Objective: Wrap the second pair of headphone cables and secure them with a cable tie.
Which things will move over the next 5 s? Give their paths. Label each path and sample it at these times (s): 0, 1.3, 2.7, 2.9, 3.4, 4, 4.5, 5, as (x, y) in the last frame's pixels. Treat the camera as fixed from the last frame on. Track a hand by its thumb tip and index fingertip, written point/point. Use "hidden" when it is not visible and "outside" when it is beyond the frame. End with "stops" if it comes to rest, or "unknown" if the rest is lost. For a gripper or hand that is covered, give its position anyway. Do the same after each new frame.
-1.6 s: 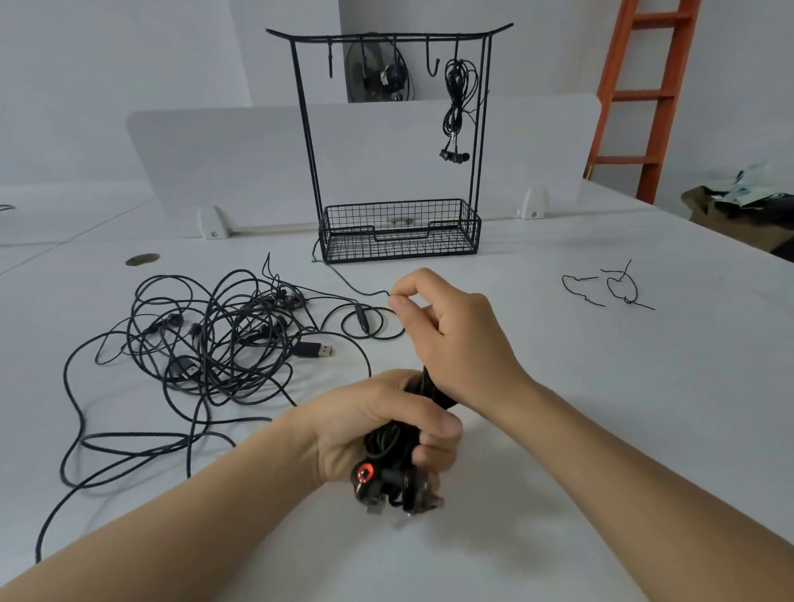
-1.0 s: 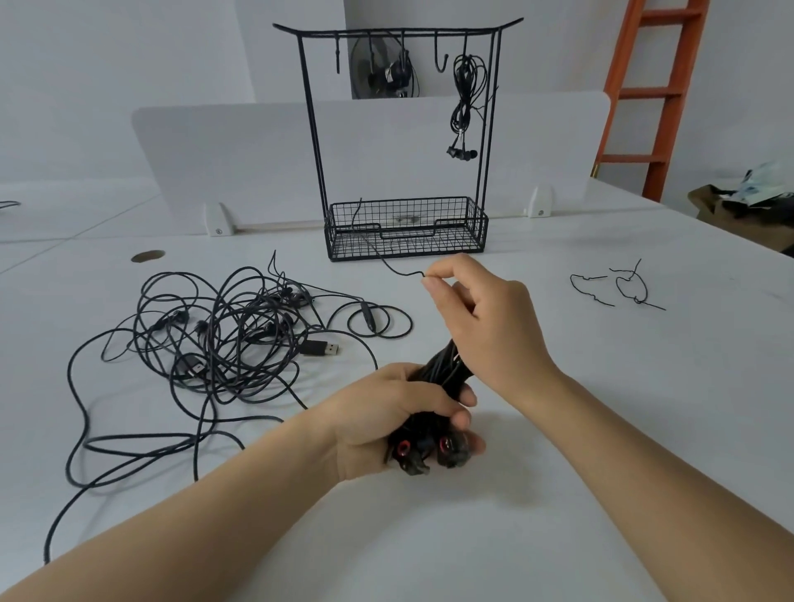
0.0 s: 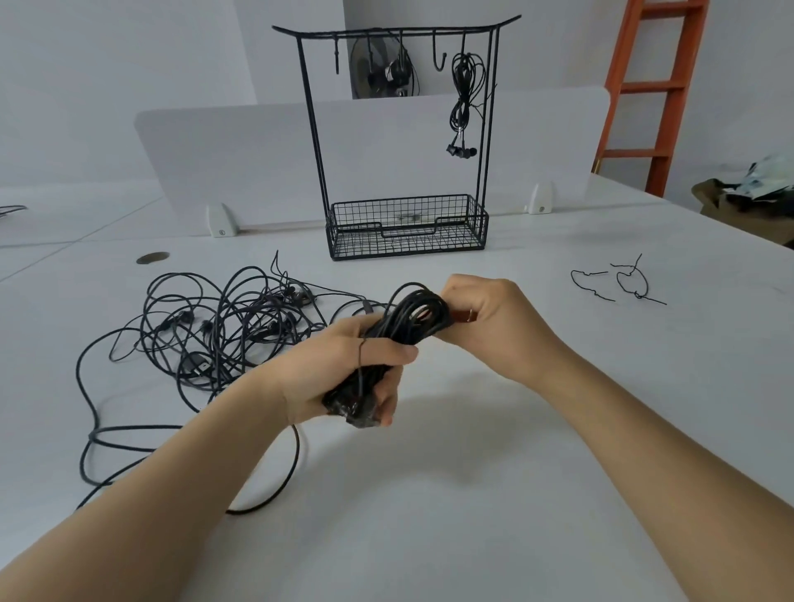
coiled black earphones with red accents: (390, 345) (385, 324) (382, 337) (380, 341) (384, 338) (399, 319) (399, 325) (378, 311)
black twist tie: (362, 348) hidden hidden hidden hidden hidden (432, 300) hidden
left hand: (415, 359)/(419, 354) (384, 334)/(380, 350) (391, 289)/(394, 351) (389, 290)/(396, 351) (395, 298)/(397, 347) (421, 332)/(415, 322) (358, 299)/(361, 271) (387, 297)/(387, 267)
right hand: (423, 327)/(429, 337) (359, 319)/(399, 361) (388, 317)/(391, 329) (388, 318)/(387, 332) (395, 320)/(398, 344) (410, 327)/(424, 345) (414, 305)/(428, 325) (406, 300)/(417, 305)

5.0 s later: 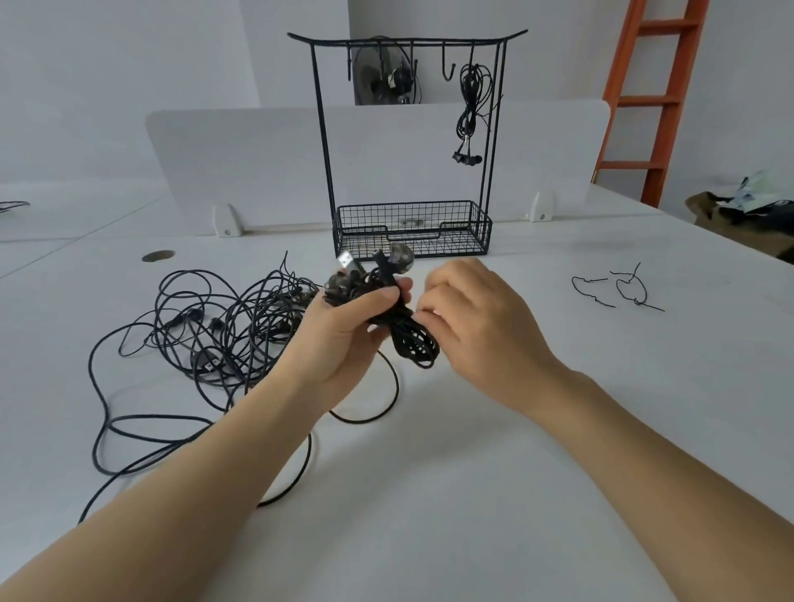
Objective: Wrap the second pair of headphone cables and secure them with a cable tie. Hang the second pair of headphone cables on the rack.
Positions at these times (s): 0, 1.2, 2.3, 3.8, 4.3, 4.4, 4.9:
coiled black earphones with red accents: (391, 310) (399, 302) (387, 328) (471, 110) (443, 91) (444, 93) (456, 93)
left hand: (400, 297)/(399, 269) (416, 308)/(423, 280) (379, 299)/(381, 263) (477, 77)/(470, 57) (452, 51)/(458, 36) (451, 50)/(458, 36) (438, 52)/(457, 38)
right hand: (418, 300)/(427, 306) (422, 307)/(431, 324) (384, 324)/(402, 345) (488, 272)/(489, 295) (483, 279)/(488, 301) (483, 279)/(489, 301) (487, 284)/(476, 288)

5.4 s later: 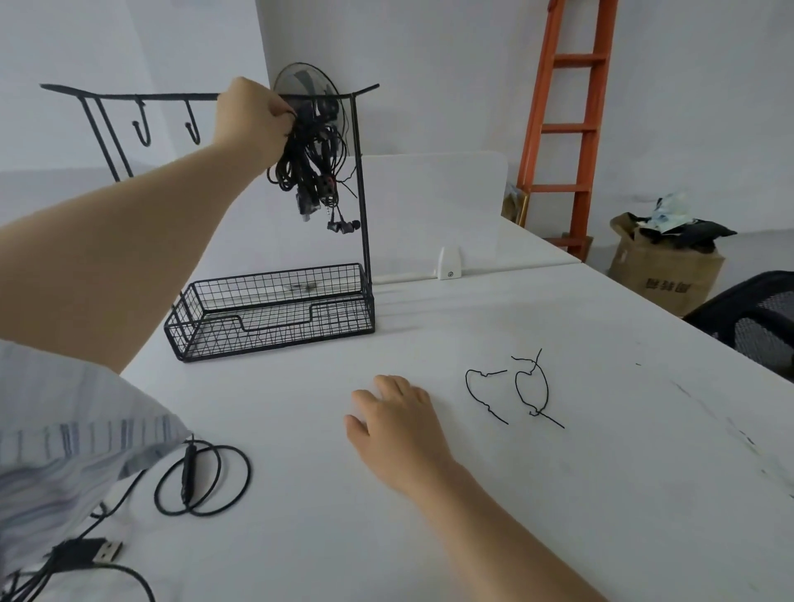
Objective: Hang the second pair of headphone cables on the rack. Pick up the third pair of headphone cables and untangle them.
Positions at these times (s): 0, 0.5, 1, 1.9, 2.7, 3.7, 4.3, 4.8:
black earphones with inline remote: (190, 473) (190, 473) (190, 473) (350, 445) (414, 458) (276, 590) (384, 464) (347, 569)
left hand: (276, 112)/(291, 112) (267, 133)/(287, 123) (148, 440)/(184, 398) (139, 493)/(141, 484) outside/(46, 422) (202, 513)/(197, 525) (182, 528)/(186, 543) (93, 488)/(96, 503)
right hand: (355, 415)/(364, 443) (352, 403)/(361, 406) (241, 515)/(235, 472) (465, 433)/(473, 416) (509, 352)/(453, 352) outside/(198, 565) (435, 375)/(426, 359) (273, 554)/(296, 457)

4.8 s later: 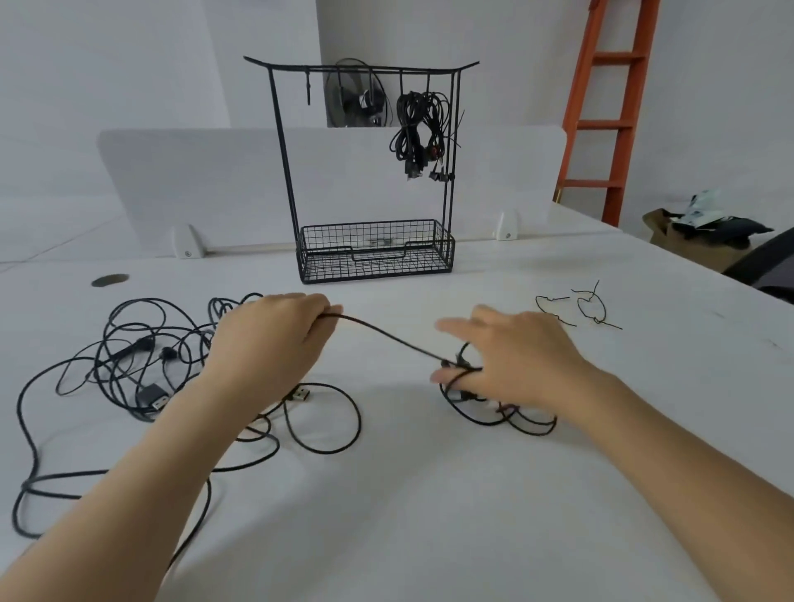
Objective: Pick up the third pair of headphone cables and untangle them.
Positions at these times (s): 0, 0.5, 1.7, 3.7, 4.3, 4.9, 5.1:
black earphones with inline remote: (478, 385) (509, 340) (482, 355) (508, 363) (461, 336) (473, 330) (457, 335)
tangled black earphone cables: (161, 362) (163, 366) (242, 389) (226, 356) (262, 360) (287, 337) (284, 339)
left hand: (343, 295)/(319, 323) (348, 329)/(332, 327) (259, 245)/(297, 247) (227, 261)/(238, 268) (217, 289)/(208, 274) (316, 320)/(330, 275) (284, 318)/(290, 290)
right hand: (433, 364)/(435, 318) (539, 257)/(527, 267) (507, 311)/(507, 301) (405, 304)/(394, 292) (463, 262)/(415, 283) (514, 235)/(469, 251) (474, 253)/(434, 272)

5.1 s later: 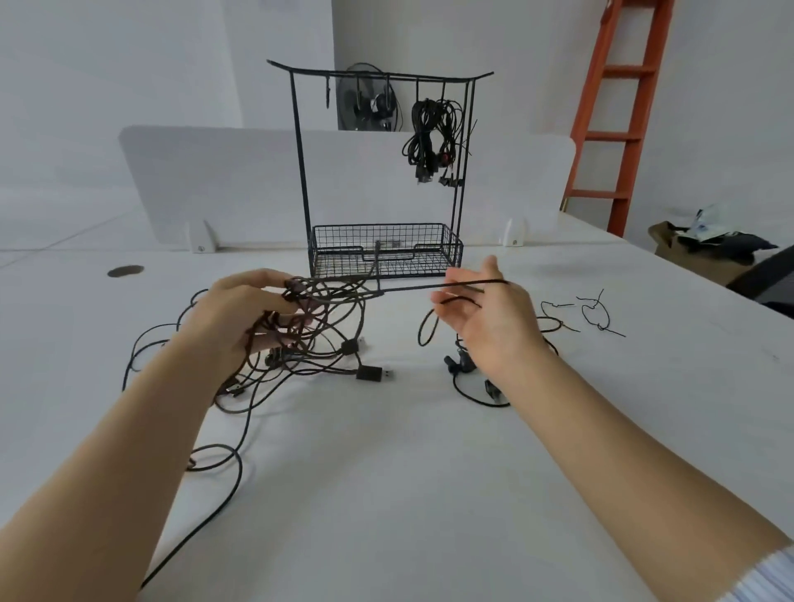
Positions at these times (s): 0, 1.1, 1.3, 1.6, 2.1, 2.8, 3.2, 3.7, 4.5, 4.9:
black earphones with inline remote: (465, 335) (464, 338) (459, 334) (471, 335) (474, 334) (474, 339) (475, 338) (494, 334) (477, 371) (438, 368)
tangled black earphone cables: (298, 333) (272, 337) (260, 345) (269, 341) (265, 316) (298, 347) (272, 363) (253, 322) (259, 400) (265, 388)
left hand: (298, 312)/(306, 285) (262, 271)/(227, 285) (265, 291)/(262, 280) (241, 354)/(269, 290) (170, 247)/(211, 239) (311, 348)/(309, 341) (383, 377)/(394, 360) (227, 261)/(229, 274) (341, 382)/(323, 380) (318, 353)/(327, 356)
right hand: (484, 257)/(445, 273) (454, 280)/(433, 301) (475, 261)/(439, 276) (509, 263)/(474, 269) (513, 268)/(475, 276) (498, 267)/(484, 270) (520, 251)/(471, 262) (589, 257)/(535, 250) (434, 335)/(420, 330) (420, 299)/(420, 307)

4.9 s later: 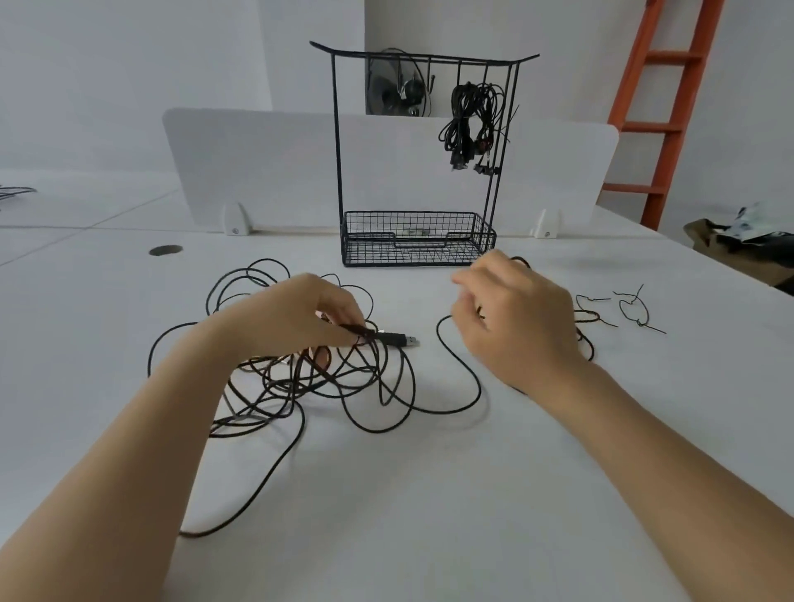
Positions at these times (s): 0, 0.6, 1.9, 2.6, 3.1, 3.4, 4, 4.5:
black earphones with inline remote: (478, 354) (543, 342) (530, 346) (507, 337) (523, 327) (514, 319) stops
tangled black earphone cables: (304, 366) (330, 344) (330, 337) (334, 330) (313, 318) (344, 331) (315, 327) (335, 327)
left hand: (357, 334)/(367, 338) (373, 324)/(374, 309) (341, 299)/(355, 280) (354, 290)/(306, 292) (200, 298)/(179, 301) (298, 247)/(307, 225) (380, 313)/(376, 311) (294, 292)/(299, 302)
right hand: (463, 284)/(460, 293) (404, 312)/(415, 313) (465, 365)/(445, 344) (482, 278)/(480, 308) (567, 270)/(569, 260) (560, 227)/(504, 247) (568, 218)/(495, 250) (551, 213)/(478, 250)

